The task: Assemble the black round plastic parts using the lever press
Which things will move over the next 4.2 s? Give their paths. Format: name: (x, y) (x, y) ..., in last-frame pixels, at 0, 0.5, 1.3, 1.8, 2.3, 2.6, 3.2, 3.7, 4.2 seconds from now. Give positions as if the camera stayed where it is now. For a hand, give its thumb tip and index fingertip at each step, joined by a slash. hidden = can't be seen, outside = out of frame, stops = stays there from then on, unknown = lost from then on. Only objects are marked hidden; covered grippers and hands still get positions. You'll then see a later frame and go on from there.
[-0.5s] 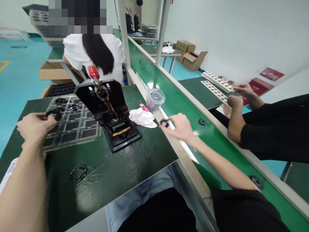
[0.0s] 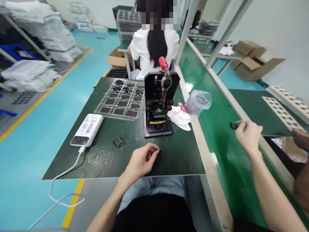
black round plastic part: (234, 126) (216, 136) stops
thin wooden toothpick: hidden (164, 125) (156, 122) (166, 146) (163, 145) (168, 146) (163, 148) (176, 139) (168, 147)
left hand: (157, 150)/(157, 150) (163, 158)/(162, 147) (162, 157)/(163, 148) (162, 158)/(161, 147) (163, 159)/(159, 144) (165, 164)/(161, 142) stops
right hand: (234, 116)/(232, 125) (167, 125)/(164, 127) (160, 120)/(157, 124) (167, 142)/(167, 147) (165, 141)/(166, 148) (169, 142)/(170, 149) (166, 148)/(165, 152) (178, 139)/(173, 141) (173, 147)/(165, 143)

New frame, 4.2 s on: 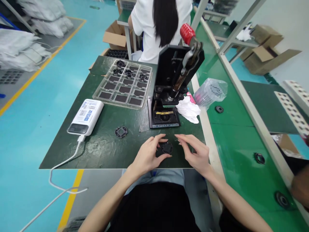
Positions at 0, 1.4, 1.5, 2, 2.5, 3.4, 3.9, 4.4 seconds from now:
red-handled press lever: (187, 34) (187, 34) (187, 34) (187, 34) (187, 34) outside (222, 67) (187, 33)
black round plastic part: (166, 148) (165, 148) (166, 147) (168, 144) (167, 117) (165, 117) stops
black round plastic part: (219, 109) (219, 109) (219, 109) (219, 109) (229, 136) (177, 148) stops
thin wooden toothpick: (178, 140) (170, 141) (170, 140) hidden hidden hidden hidden hidden
left hand: (169, 156)/(167, 137) (168, 154)/(164, 137) (168, 154)/(164, 137) (169, 149)/(163, 129) (168, 121)/(160, 107) (166, 125)/(151, 115) (165, 125)/(150, 116) (163, 126)/(158, 124)
right hand: (182, 141)/(175, 136) (171, 143)/(172, 148) (177, 139)/(177, 143) (232, 127)/(231, 127) (216, 135)/(219, 131) (182, 14)/(192, 33) (200, 67)/(207, 60) (194, 93)/(192, 106)

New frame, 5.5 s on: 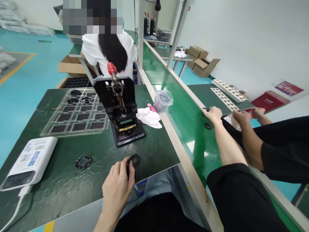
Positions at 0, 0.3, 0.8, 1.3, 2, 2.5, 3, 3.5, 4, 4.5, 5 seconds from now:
black round plastic part: (135, 160) (132, 164) (132, 167) (132, 164) (133, 164) (132, 164) (132, 164) (133, 164) (132, 164) (132, 165) (131, 166)
thin wooden toothpick: hidden hidden (125, 131) (141, 136) (140, 154) (139, 155) (139, 155) (152, 139) (138, 151) (135, 157) (133, 160)
left hand: (131, 164)/(131, 158) (131, 168)/(136, 156) (139, 174)/(133, 152) (136, 172)/(131, 152) (137, 170)/(131, 150) (136, 170)/(131, 151) (136, 170)/(130, 150) (136, 169)/(131, 154) stops
right hand: (199, 102)/(206, 109) (203, 108)/(202, 115) (130, 129)/(129, 133) (137, 138)/(135, 141) (138, 155)/(138, 160) (138, 156)/(137, 160) (138, 156)/(137, 160) (147, 143)/(145, 147) (137, 152)/(136, 149) (136, 156)/(136, 159) (135, 158)/(134, 164)

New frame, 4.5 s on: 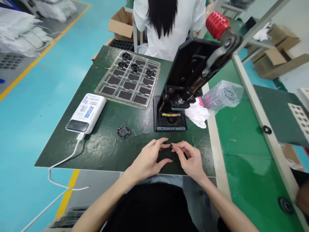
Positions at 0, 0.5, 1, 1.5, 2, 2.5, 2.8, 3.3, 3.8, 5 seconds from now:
red-handled press lever: (218, 25) (218, 25) (218, 25) (218, 25) (222, 24) (219, 101) (218, 70) (216, 24) stops
black round plastic part: (168, 153) (166, 154) (169, 154) (172, 121) (172, 120) (172, 120) (172, 120) (175, 119) (210, 121) (274, 176)
black round plastic part: hidden hidden hidden hidden hidden hidden hidden hidden (152, 62) (165, 152)
thin wooden toothpick: (173, 148) (171, 150) (182, 142) hidden hidden hidden hidden hidden hidden (193, 125)
left hand: (170, 160)/(170, 140) (169, 159)/(168, 141) (170, 160)/(168, 145) (173, 127)/(171, 116) (169, 126)/(166, 115) (169, 126)/(158, 120) (167, 127)/(159, 121) (149, 72)/(145, 70) (161, 62)/(151, 66) (166, 157)/(169, 142)
right hand: (175, 147)/(173, 150) (174, 149)/(172, 155) (185, 141)/(181, 145) (269, 101)/(241, 92) outside/(211, 33) (213, 97)/(216, 86) unknown

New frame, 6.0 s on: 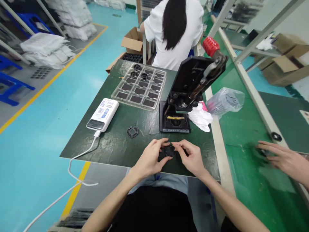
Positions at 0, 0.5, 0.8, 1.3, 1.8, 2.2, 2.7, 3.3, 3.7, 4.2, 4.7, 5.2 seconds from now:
red-handled press lever: (211, 46) (211, 46) (211, 46) (211, 46) (211, 46) (211, 46) (211, 46) (211, 46) (211, 46) (251, 12) (209, 103) (222, 34)
black round plastic part: (168, 151) (168, 151) (168, 151) (169, 152) (169, 150) (169, 149) (168, 150) (169, 150) (176, 120) stops
thin wooden toothpick: (173, 144) (173, 144) (172, 145) (185, 137) (176, 141) (174, 144) (173, 145) (222, 128) hidden hidden hidden hidden
left hand: (169, 157)/(169, 141) (169, 157)/(170, 141) (169, 156)/(170, 141) (169, 156)/(169, 145) (170, 157)/(169, 144) (170, 156)/(169, 143) (169, 155)/(169, 143) (170, 155)/(168, 141) (176, 124)/(173, 114) (174, 128)/(168, 114) (174, 128)/(164, 119) (174, 128)/(163, 121)
right hand: (175, 145)/(172, 147) (176, 145)/(173, 148) (175, 145)/(173, 150) (187, 137)/(184, 142) (178, 142)/(175, 138) (176, 143)/(173, 144) (175, 145)/(172, 147) (233, 128)/(222, 129) (261, 34)/(235, 52) (235, 12)/(215, 44) (198, 108)/(201, 100) (229, 0)/(208, 38)

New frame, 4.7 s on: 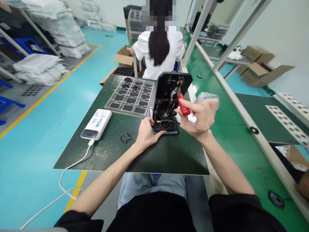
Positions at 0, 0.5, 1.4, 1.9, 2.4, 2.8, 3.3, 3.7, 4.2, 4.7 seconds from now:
red-handled press lever: (184, 106) (184, 56) (183, 61) (178, 64) stops
black round plastic part: (165, 125) (165, 125) (165, 125) (165, 126) (216, 125) (238, 136) stops
black round plastic part: hidden hidden hidden hidden hidden hidden (133, 88) (159, 155) stops
left hand: (164, 131)/(153, 124) (164, 131)/(153, 125) (164, 131)/(152, 127) (159, 131)/(155, 129) (134, 96)/(133, 95) (137, 89)/(133, 87) (131, 90)/(129, 87) (156, 153)/(157, 151) (156, 152)/(158, 149) (161, 162)/(161, 147)
right hand: (174, 110)/(178, 104) (182, 37)/(175, 59) (181, 43)/(187, 68) (161, 126)/(171, 126) (210, 126)/(216, 130) (238, 134)/(232, 137) (196, 138)/(189, 138) (168, 120)/(165, 122) (164, 120)/(162, 120) (165, 120)/(165, 121)

